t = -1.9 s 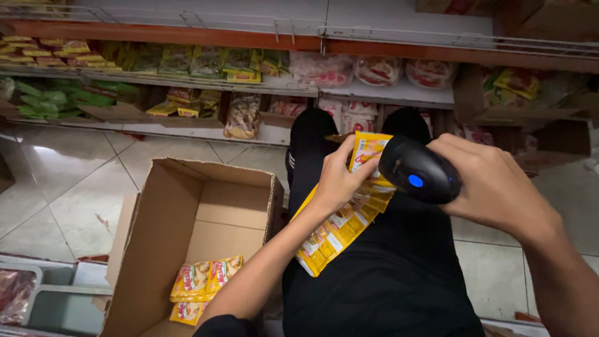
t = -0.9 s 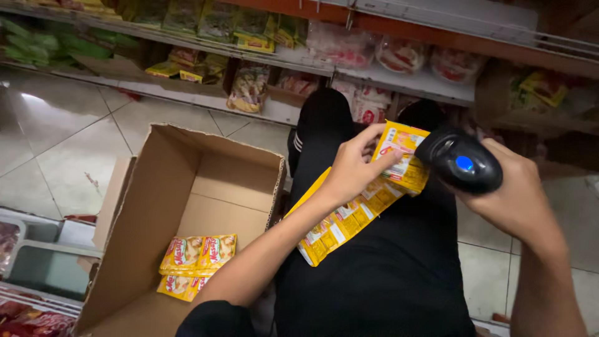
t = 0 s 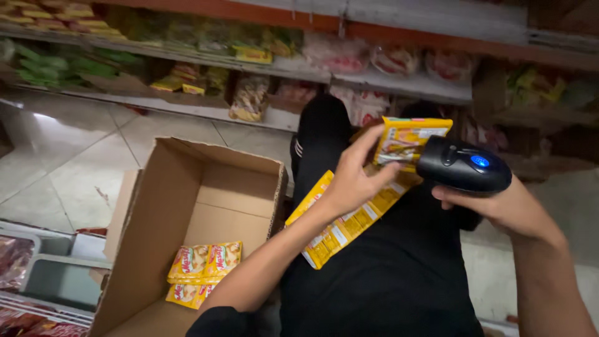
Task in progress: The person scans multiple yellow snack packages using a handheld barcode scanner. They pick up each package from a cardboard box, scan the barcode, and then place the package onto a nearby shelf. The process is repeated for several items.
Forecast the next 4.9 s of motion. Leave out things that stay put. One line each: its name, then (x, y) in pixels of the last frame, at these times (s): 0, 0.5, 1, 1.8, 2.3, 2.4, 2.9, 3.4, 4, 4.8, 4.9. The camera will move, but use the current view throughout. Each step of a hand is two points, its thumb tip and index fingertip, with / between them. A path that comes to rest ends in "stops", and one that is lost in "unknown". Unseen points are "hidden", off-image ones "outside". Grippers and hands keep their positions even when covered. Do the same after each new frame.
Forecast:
black handheld barcode scanner: (463, 167) (485, 139) (457, 165) (433, 177) (408, 178) (413, 169) (527, 162) (436, 201) (437, 205) (421, 188) (434, 184)
strip of yellow Masako sachets: (376, 198) (381, 192) (370, 202) (360, 197) (351, 163) (355, 161) (403, 181) (382, 181) (380, 183) (363, 187) (367, 187)
left hand: (400, 165)/(392, 125) (401, 167)/(399, 142) (401, 159)/(396, 137) (387, 146)/(376, 124) (344, 101)/(336, 77) (343, 96)/(334, 67) (382, 141)/(385, 108) (379, 177)/(372, 146) (382, 178)/(375, 146) (358, 164)/(358, 136) (354, 160)/(360, 132)
right hand: (439, 197)/(437, 170) (449, 170)/(452, 142) (459, 189)/(461, 157) (444, 211)/(437, 160) (391, 212)/(382, 163) (391, 206)/(383, 174) (483, 208)/(459, 169) (435, 228)/(432, 205) (452, 237)/(447, 195) (400, 221)/(398, 200) (411, 219)/(408, 192)

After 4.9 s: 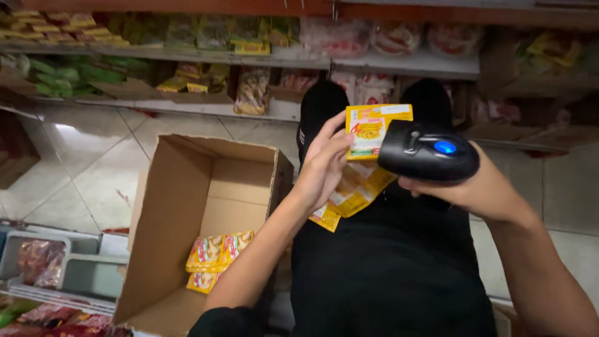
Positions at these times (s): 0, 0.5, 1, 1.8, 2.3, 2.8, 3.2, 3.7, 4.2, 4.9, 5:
black handheld barcode scanner: (429, 154) (526, 40) outside (596, 57) outside outside (526, 107) (551, 51) (481, 79) (492, 105) (488, 110)
strip of yellow Masako sachets: (364, 164) (392, 136) (450, 78) (450, 71) (447, 61) (444, 58) (439, 78) (421, 102) (402, 111) (416, 99) (413, 98)
left hand: (348, 138)/(354, 111) (398, 123)/(394, 89) (461, 32)/outside (467, 67)/(457, 32) (471, 72)/(447, 44) (461, 71)/(439, 55) (424, 48)/(435, 8) (438, 90)/(438, 48) (415, 72)/(413, 51) (422, 75)/(420, 60) (419, 75)/(422, 58)
right hand: (409, 190)/(405, 165) (476, 93)/(471, 44) (517, 14)/outside (587, 127)/(591, 40) outside (596, 142)/(583, 67) (541, 149)/(496, 89) (503, 111)/(480, 72) (489, 127)/(466, 68) (509, 142)/(515, 85) (506, 150)/(504, 89)

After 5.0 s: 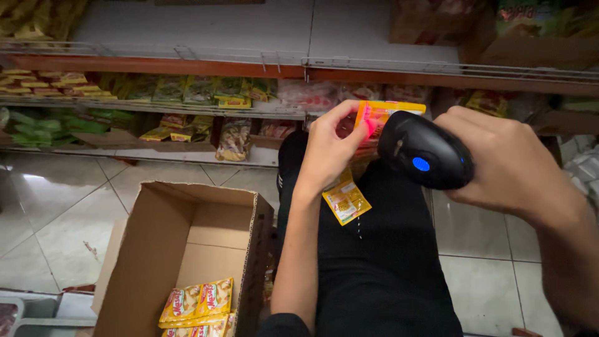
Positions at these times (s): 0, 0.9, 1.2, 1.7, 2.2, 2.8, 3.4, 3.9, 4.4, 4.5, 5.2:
black handheld barcode scanner: (426, 150) (455, 154) (451, 126) (437, 114) (427, 141) (417, 151) (416, 152) (414, 154) (433, 124) (454, 108) (443, 116)
strip of yellow Masako sachets: (369, 140) (375, 141) (372, 133) (366, 128) (368, 138) (362, 141) (356, 139) (357, 139) (365, 128) (373, 127) (371, 136)
left hand: (371, 122)/(372, 109) (360, 111)/(369, 96) (348, 101)/(367, 82) (371, 106)/(371, 99) (373, 124)/(367, 115) (370, 123)/(369, 123) (330, 90)/(353, 104) (331, 89)/(353, 105) (329, 90)/(354, 86) (355, 107)/(370, 96) (370, 119)/(368, 108)
right hand: (444, 182)/(434, 133) (426, 191)/(413, 132) (416, 166)/(416, 112) (401, 147)/(404, 118) (428, 169)/(430, 134) (425, 183)/(421, 143) (421, 182)/(419, 139) (419, 183)/(417, 138) (406, 158)/(409, 122) (412, 142)/(415, 117) (424, 147)/(438, 112)

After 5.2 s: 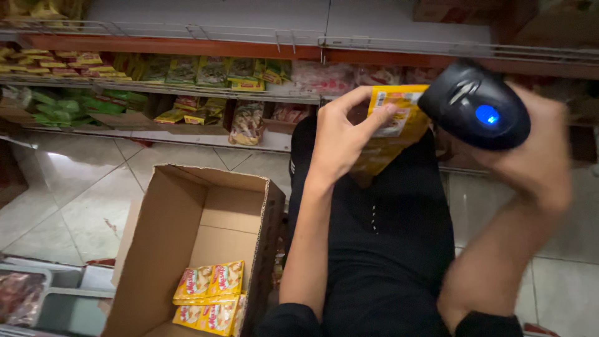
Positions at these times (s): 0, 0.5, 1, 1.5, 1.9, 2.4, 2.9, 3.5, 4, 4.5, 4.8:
black handheld barcode scanner: (475, 105) (486, 144) (492, 128) (493, 96) (508, 75) (475, 116) (466, 141) (466, 108) (481, 80) (475, 114) (470, 127)
strip of yellow Masako sachets: (393, 126) (394, 123) (391, 124) (398, 116) (408, 116) (398, 118) (394, 115) stops
left hand: (393, 107)/(391, 96) (389, 115)/(384, 94) (383, 99)/(393, 86) (365, 90)/(387, 72) (397, 105)/(397, 92) (386, 93)/(383, 83) (393, 100)/(384, 85) (388, 97)/(387, 72) (392, 102)/(390, 82) (384, 99)/(379, 79) (383, 100)/(378, 79)
right hand: (450, 139)/(468, 100) (503, 191)/(484, 130) (465, 168)/(454, 90) (455, 143)/(438, 109) (463, 113)/(452, 91) (470, 150)/(481, 106) (466, 174)/(472, 124) (433, 148)/(430, 125) (442, 121)/(440, 95) (470, 152)/(486, 103) (486, 172)/(474, 116)

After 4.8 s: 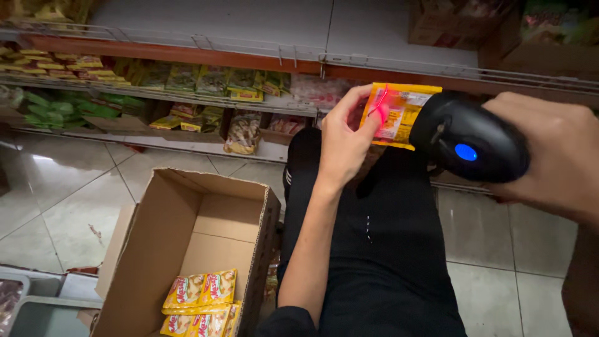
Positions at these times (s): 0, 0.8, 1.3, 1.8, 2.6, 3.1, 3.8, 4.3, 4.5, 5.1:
black handheld barcode scanner: (469, 137) (480, 89) (528, 29) (447, 88) (428, 153) (468, 109) (468, 104) (459, 106) (458, 105) (537, 88)
strip of yellow Masako sachets: (397, 120) (399, 113) (389, 103) (393, 134) (381, 116) (393, 117) (389, 125) (385, 126) (384, 123) (414, 101)
left hand: (385, 108)/(381, 87) (385, 104)/(379, 83) (358, 172)/(350, 156) (371, 154)/(367, 143) (369, 110)/(368, 95) (393, 126)/(383, 98) (399, 204)/(391, 189) (418, 228)/(400, 216) (426, 231)/(404, 219) (405, 99)/(384, 77)
right hand: (483, 181)/(473, 126) (457, 125)/(440, 96) (479, 64)/(468, 34) (428, 113)/(429, 94) (405, 174)/(403, 148) (435, 141)/(429, 115) (437, 132)/(440, 103) (428, 131)/(427, 105) (426, 129)/(425, 104) (495, 110)/(480, 68)

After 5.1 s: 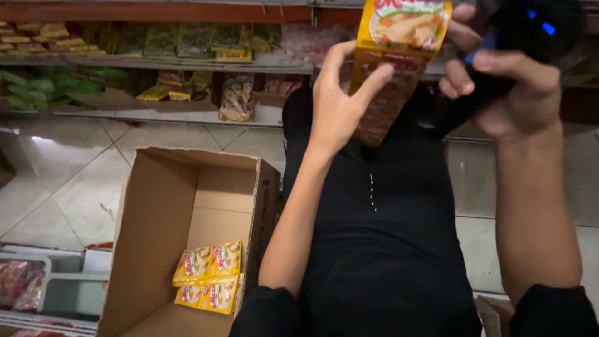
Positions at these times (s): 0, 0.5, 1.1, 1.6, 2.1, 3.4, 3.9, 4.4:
black handheld barcode scanner: (529, 33) (505, 45) (504, 7) outside outside (413, 90) (432, 56) (417, 62)
strip of yellow Masako sachets: (395, 64) (394, 61) (390, 63) (381, 60) (389, 54) (375, 76) (384, 101) (372, 121)
left hand: (385, 63)/(362, 42) outside outside/(398, 11) (394, 4)/outside (388, 7)/outside (381, 39)/(376, 28) (379, 146)/(385, 119) (374, 120)/(364, 92)
right hand: (483, 64)/(465, 18) (523, 3)/(524, 19) (455, 45)/(455, 4) (442, 39)/(450, 4) (457, 28)/outside (384, 98)/(389, 92) (412, 68)/(401, 65) (393, 80)/(391, 65)

